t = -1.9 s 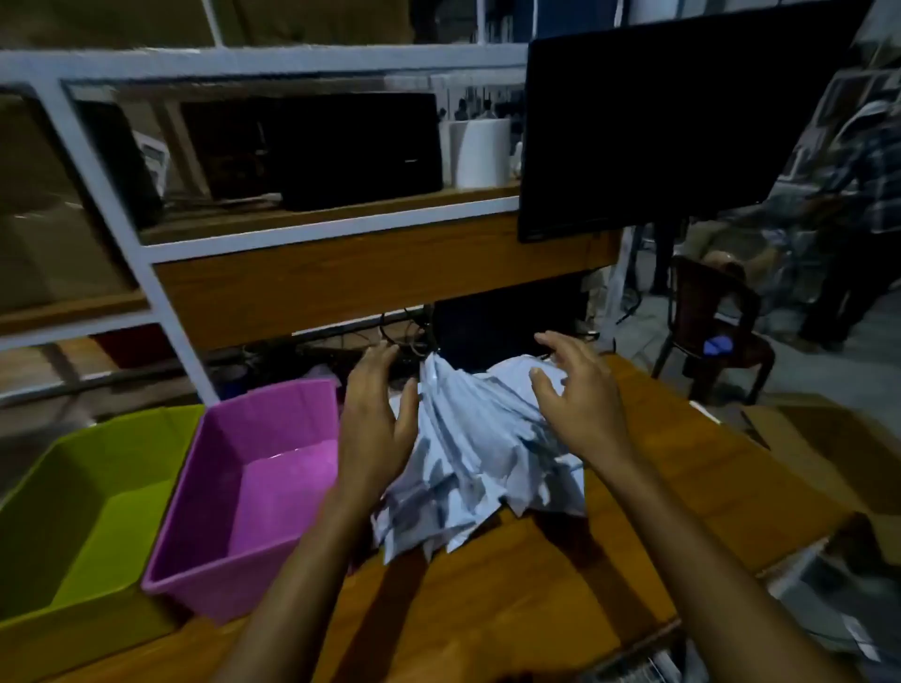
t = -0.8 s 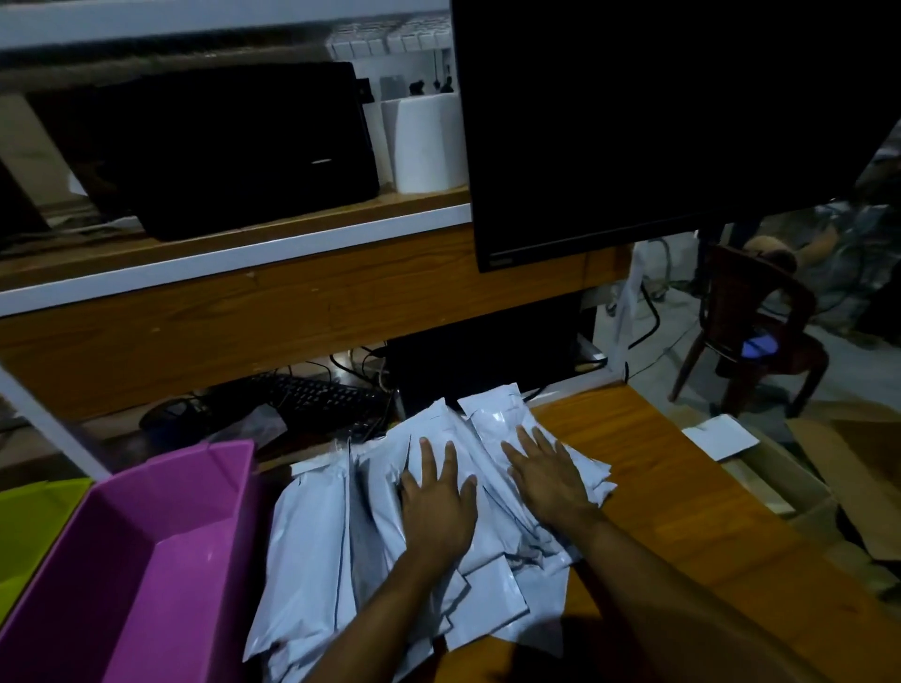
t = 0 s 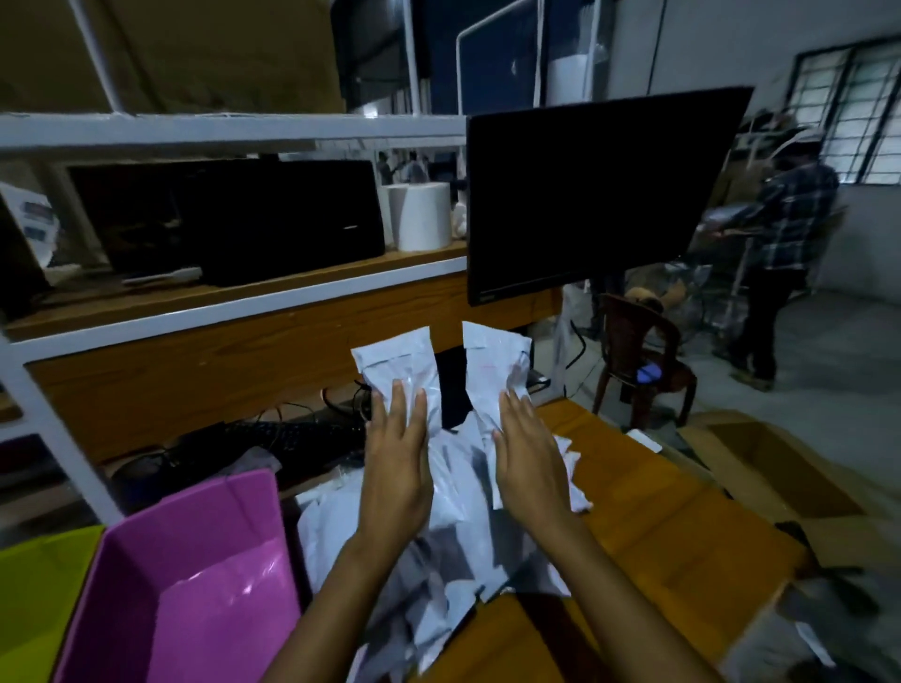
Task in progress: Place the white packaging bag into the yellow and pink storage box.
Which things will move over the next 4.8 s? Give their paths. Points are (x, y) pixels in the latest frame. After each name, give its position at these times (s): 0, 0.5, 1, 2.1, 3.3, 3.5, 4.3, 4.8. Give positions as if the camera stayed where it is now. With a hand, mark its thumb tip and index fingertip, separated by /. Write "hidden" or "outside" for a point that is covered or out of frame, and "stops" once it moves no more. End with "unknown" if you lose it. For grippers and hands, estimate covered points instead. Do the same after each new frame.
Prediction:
white packaging bag: (401, 415) (108, 662) outside outside outside stops
white packaging bag: (497, 401) (264, 588) outside outside outside stops
white packaging bag: hidden hidden hidden hidden (442, 570) (442, 570) (473, 530) (476, 489)
left hand: (423, 434)/(421, 387) (143, 669)/(152, 589) outside outside outside (314, 675)/(298, 590) (465, 486)/(440, 467) (483, 465)/(456, 458)
right hand: (495, 427)/(502, 393) (248, 647)/(280, 562) outside outside outside (421, 675)/(432, 599) (513, 451)/(508, 442) (484, 462)/(477, 451)

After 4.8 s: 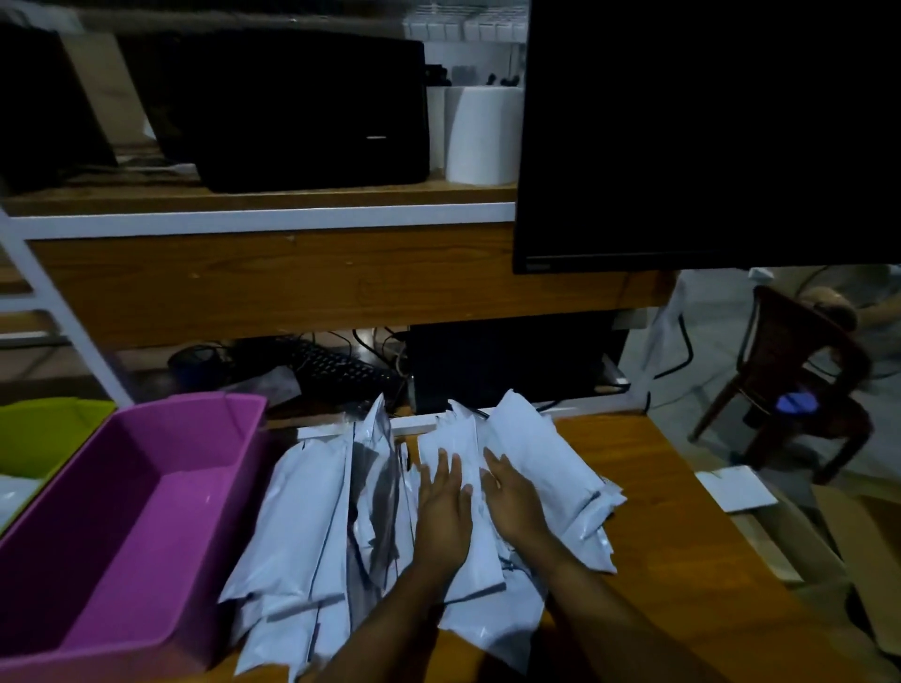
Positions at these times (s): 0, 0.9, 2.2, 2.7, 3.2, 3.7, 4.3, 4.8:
white packaging bag: (458, 500) (320, 452) (131, 529) (128, 534) (133, 537) stops
white packaging bag: (504, 514) (431, 448) (178, 545) (188, 546) (191, 529) stops
white packaging bag: hidden hidden hidden hidden hidden hidden (465, 519) (470, 485)
white packaging bag: (549, 458) (549, 458) (549, 458) (549, 458) (549, 458) (549, 458) (521, 462) (528, 457)
left hand: (471, 478)/(453, 453) (332, 436)/(341, 381) (140, 563)/(161, 513) (137, 562)/(163, 501) (23, 570)/(34, 490) outside/(240, 626) (468, 468)/(461, 433) (511, 465)/(484, 444)
right hand: (482, 470)/(485, 452) (400, 487)/(436, 448) (184, 559)/(202, 514) (200, 571)/(204, 510) (75, 595)/(116, 512) outside/(385, 673) (532, 496)/(541, 464) (525, 462)/(537, 436)

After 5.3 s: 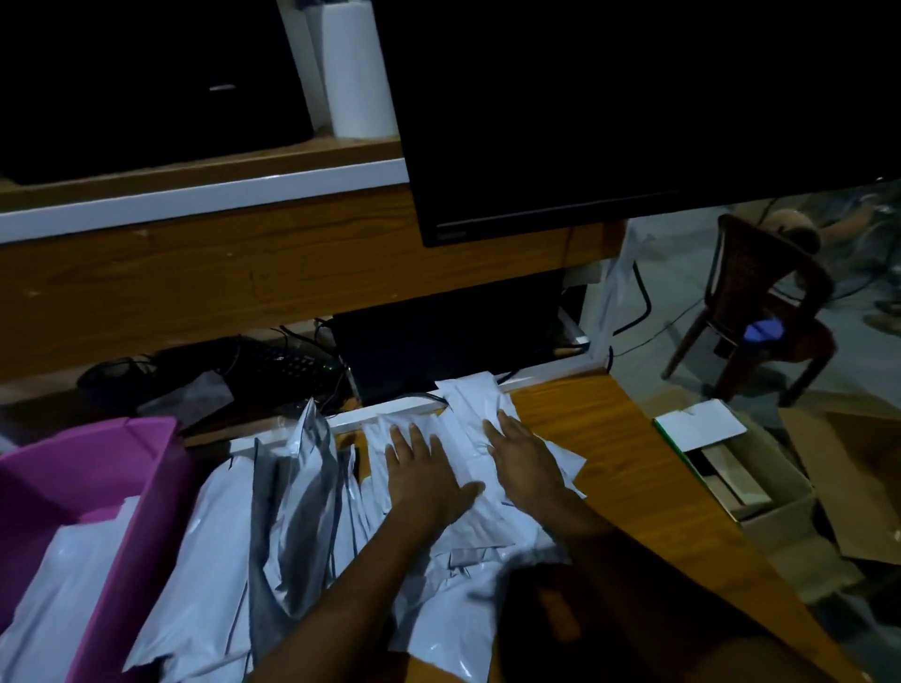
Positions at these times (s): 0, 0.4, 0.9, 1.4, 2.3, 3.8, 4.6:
white packaging bag: (429, 486) (416, 470) (356, 533) outside outside outside outside
white packaging bag: (486, 430) (498, 412) (483, 442) outside outside outside outside
left hand: (476, 474)/(430, 428) (458, 472)/(426, 435) (399, 524)/(368, 449) outside outside outside outside
right hand: (489, 453)/(488, 425) (507, 438)/(510, 399) (466, 506)/(487, 455) outside outside outside outside

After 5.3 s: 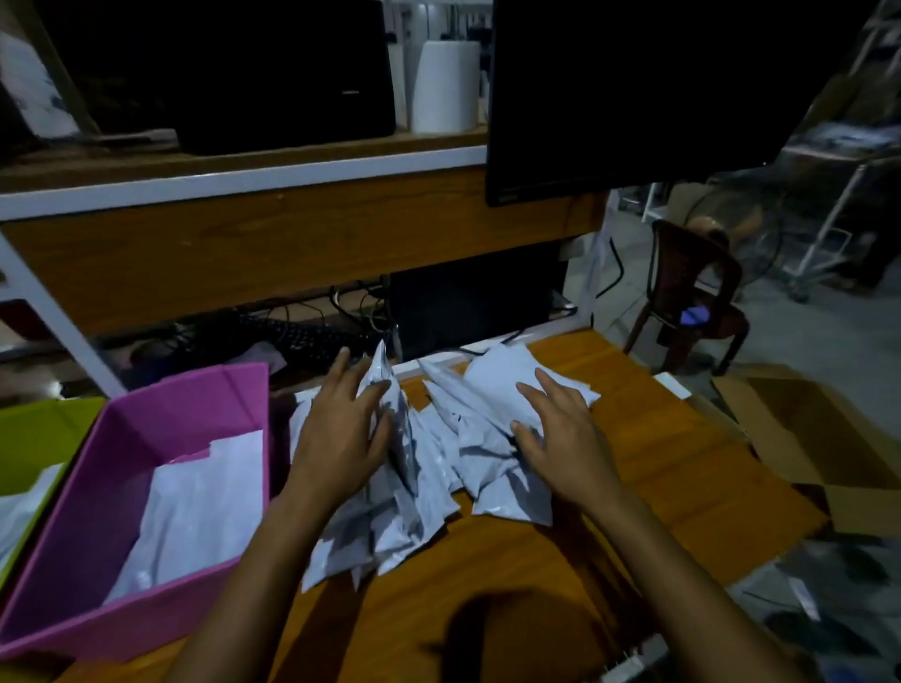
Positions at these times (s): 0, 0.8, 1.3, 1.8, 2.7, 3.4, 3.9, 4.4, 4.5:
white packaging bag: (465, 415) (465, 406) (469, 371) (400, 434) (92, 513) (176, 535) (157, 531) (160, 510) (160, 510)
white packaging bag: (507, 383) (511, 382) (526, 356) (505, 402) (178, 468) (239, 507) (231, 505) (231, 492) (231, 492)
left hand: (390, 409)/(385, 383) (495, 387)/(465, 368) (469, 359)/(468, 327) (409, 409)/(419, 363) (106, 475)/(127, 433) (182, 558)/(197, 469) (169, 552)/(184, 463) (165, 533)/(141, 463) (197, 569)/(177, 498)
right hand: (515, 421)/(521, 381) (512, 413)/(504, 386) (530, 361)/(520, 339) (500, 400)/(502, 364) (178, 465)/(176, 423) (235, 551)/(227, 465) (218, 537)/(222, 452) (197, 529)/(222, 458) (249, 569)/(269, 497)

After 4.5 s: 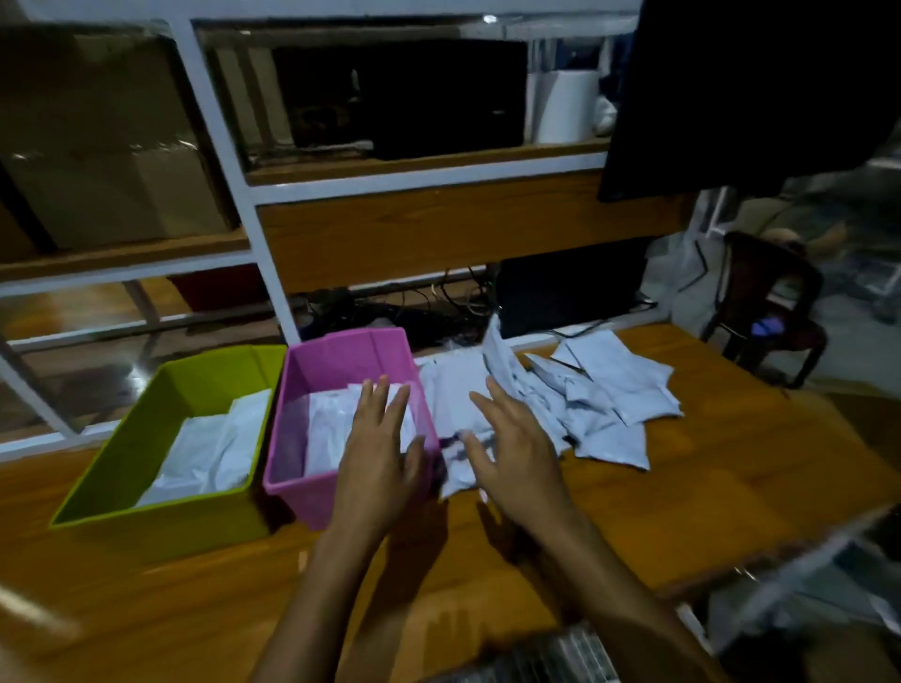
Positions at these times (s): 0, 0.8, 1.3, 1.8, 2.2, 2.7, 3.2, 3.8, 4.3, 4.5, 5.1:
white packaging bag: hidden (600, 376) (581, 390) (566, 388) (568, 388) (582, 367) (534, 423) (202, 473) (132, 434) (160, 435) (198, 465)
white packaging bag: (622, 373) (622, 373) (613, 360) (606, 378) (609, 370) (646, 359) (636, 415) (341, 424) (192, 394) (212, 403) (245, 442)
left hand: (421, 433)/(405, 385) (591, 362)/(585, 329) (597, 346)/(583, 337) (591, 368)/(564, 345) (594, 363)/(571, 350) (613, 353)/(593, 322) (571, 421)/(545, 369) (246, 462)/(216, 401) (166, 421)/(157, 384) (190, 420)/(174, 423) (221, 443)/(198, 416)
right hand: (463, 430)/(469, 388) (654, 382)/(656, 357) (631, 344)/(630, 326) (606, 386)/(602, 372) (625, 374)/(616, 343) (656, 359)/(651, 329) (637, 425)/(650, 383) (339, 435)/(339, 379) (188, 387)/(197, 349) (210, 404)/(214, 363) (223, 448)/(252, 412)

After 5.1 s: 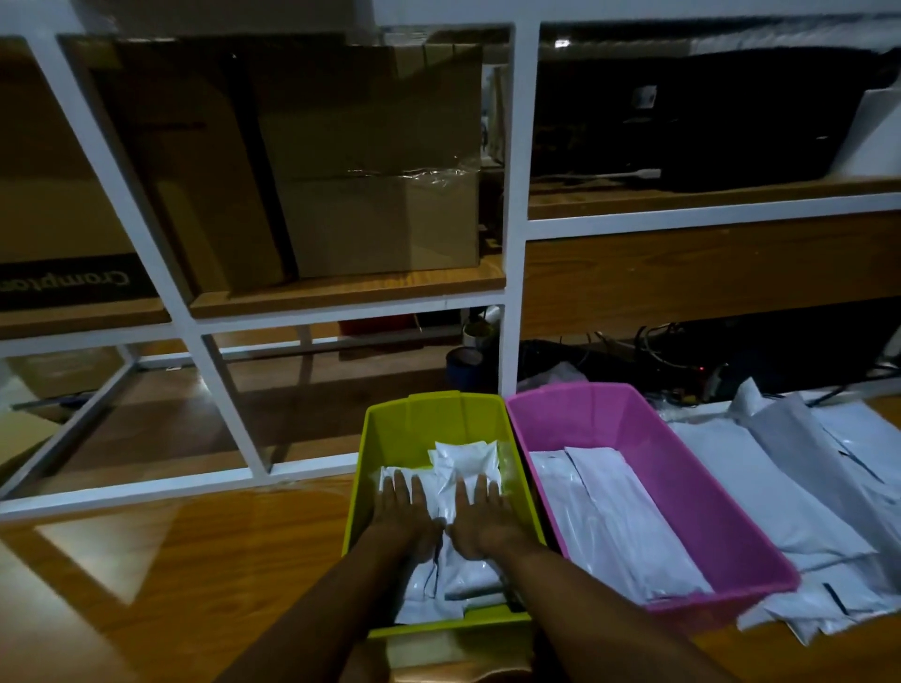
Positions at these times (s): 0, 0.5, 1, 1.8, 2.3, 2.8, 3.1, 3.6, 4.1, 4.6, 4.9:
white packaging bag: hidden hidden hidden hidden outside (879, 491) (870, 502) outside outside outside (821, 599)
white packaging bag: outside outside outside outside (891, 454) (839, 470) (834, 467) outside outside outside (809, 528)
left hand: (439, 511)/(404, 472) (430, 456)/(403, 417) (728, 615)/(670, 524) outside (900, 473)/(848, 444) outside/(868, 460) (889, 474)/(831, 451) outside outside outside (897, 627)/(786, 507)
right hand: (446, 520)/(466, 475) (464, 477)/(481, 427) (833, 641)/(829, 542) outside outside (884, 470)/(871, 436) (895, 472)/(871, 442) outside outside outside outside

